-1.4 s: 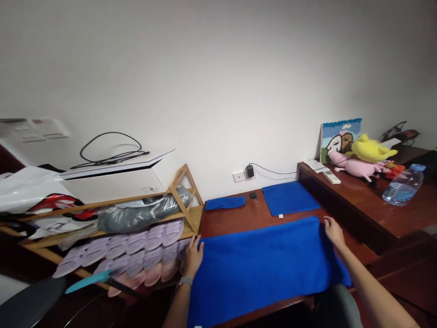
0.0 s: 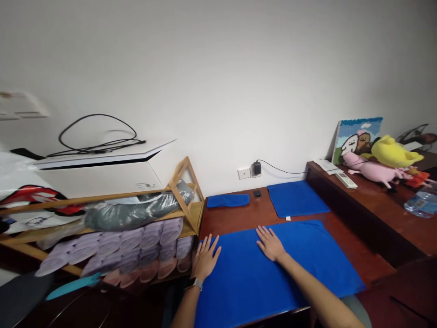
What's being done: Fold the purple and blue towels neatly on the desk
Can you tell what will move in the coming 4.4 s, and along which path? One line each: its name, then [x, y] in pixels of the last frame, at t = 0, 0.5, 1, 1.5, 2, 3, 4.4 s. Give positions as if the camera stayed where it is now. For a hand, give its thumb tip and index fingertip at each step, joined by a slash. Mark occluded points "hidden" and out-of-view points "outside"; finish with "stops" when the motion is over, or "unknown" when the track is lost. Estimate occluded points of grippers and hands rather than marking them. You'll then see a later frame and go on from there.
left hand: [219, 247]/[218, 235] [219, 246]/[216, 234] [228, 245]/[227, 234] [225, 247]/[224, 234] [260, 237]/[257, 224] [215, 244]/[211, 233] [264, 267]/[263, 251]
right hand: [258, 241]/[257, 228] [314, 229]/[315, 220] [248, 243]/[246, 230] [313, 229]/[315, 220] [289, 230]/[288, 219] [283, 231]/[281, 220] [269, 268]/[265, 251]

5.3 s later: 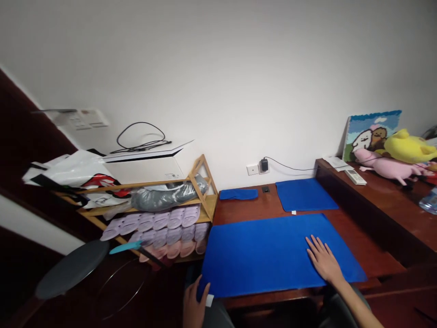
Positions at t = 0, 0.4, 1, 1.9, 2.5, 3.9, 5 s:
left hand: [206, 284]/[202, 276] [205, 284]/[205, 277] [228, 231]/[228, 222] [216, 259]/[214, 245] [237, 230]/[236, 221] [230, 231]/[229, 221] [230, 259]/[229, 245]
right hand: [307, 251]/[305, 238] [307, 249]/[305, 235] [278, 227]/[278, 217] [290, 237]/[290, 226] [263, 226]/[264, 217] [309, 224]/[311, 215] [263, 250]/[263, 237]

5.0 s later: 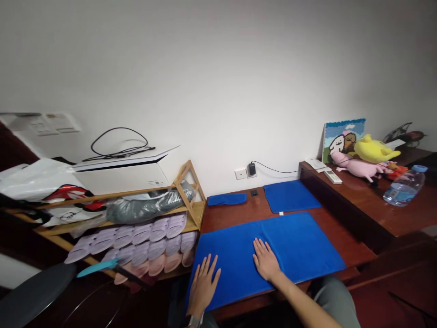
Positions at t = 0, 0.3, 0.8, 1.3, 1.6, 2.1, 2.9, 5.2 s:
left hand: [220, 268]/[218, 253] [219, 269]/[217, 254] [218, 257]/[217, 245] [220, 241]/[219, 230] [221, 240]/[219, 230] [220, 241]/[219, 230] [220, 240]/[219, 230] [327, 264]/[325, 255]
right hand: [253, 254]/[253, 241] [291, 249]/[291, 237] [293, 236]/[293, 226] [279, 225]/[280, 216] [305, 221]/[307, 213] [252, 231]/[251, 221] [304, 220]/[306, 212] [303, 210]/[303, 211]

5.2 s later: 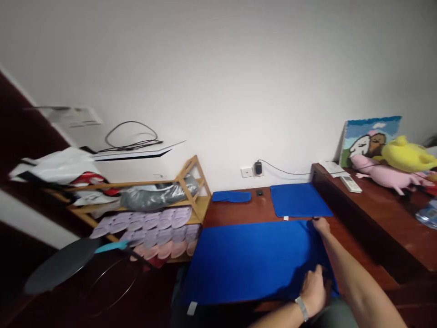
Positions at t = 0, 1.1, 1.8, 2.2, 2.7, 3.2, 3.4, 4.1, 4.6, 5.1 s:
large blue towel: [262, 260] [217, 271] [206, 261] [225, 253] [274, 263] [262, 264] [260, 260] [251, 258] stops
left hand: [331, 284]/[329, 272] [180, 309]/[185, 307] [166, 271]/[175, 265] [178, 244]/[183, 242] [223, 243]/[224, 240] [222, 239]/[224, 240] [217, 244]/[220, 245] [239, 247]/[239, 235] [236, 245]/[237, 235] [256, 232]/[258, 222]

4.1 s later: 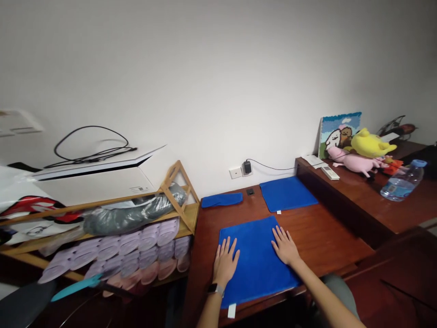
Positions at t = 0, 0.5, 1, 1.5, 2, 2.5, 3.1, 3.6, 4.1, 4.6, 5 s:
left hand: [239, 251]/[237, 238] [236, 250]/[234, 239] [254, 232]/[254, 222] [228, 237]/[225, 228] [236, 233]/[232, 224] [249, 234]/[244, 225] [262, 256]/[260, 241] [225, 269]/[218, 254] [248, 269]/[243, 253] [262, 270]/[259, 251] [233, 273]/[227, 258]
right hand: [271, 239]/[272, 227] [263, 229]/[266, 220] [265, 228]/[267, 219] [264, 229]/[265, 219] [265, 226]/[267, 216] [266, 226]/[267, 216] [264, 245]/[264, 232] [265, 254]/[266, 239] [271, 259]/[272, 243] [265, 263]/[266, 247] [273, 252]/[275, 239]

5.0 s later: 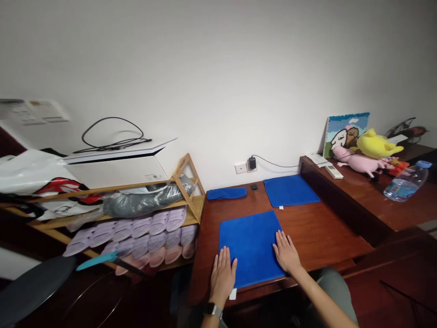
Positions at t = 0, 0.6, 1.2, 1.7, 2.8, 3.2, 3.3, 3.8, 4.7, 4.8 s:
left hand: [235, 259]/[230, 246] [241, 245]/[237, 234] [249, 238]/[246, 228] [223, 236]/[216, 229] [251, 225]/[249, 217] [238, 227]/[234, 219] [229, 229]/[225, 221] [249, 226]/[247, 217] [239, 228]/[236, 219] [229, 229]/[226, 220]
right hand: [273, 243]/[275, 231] [266, 236]/[266, 225] [267, 224]/[269, 215] stops

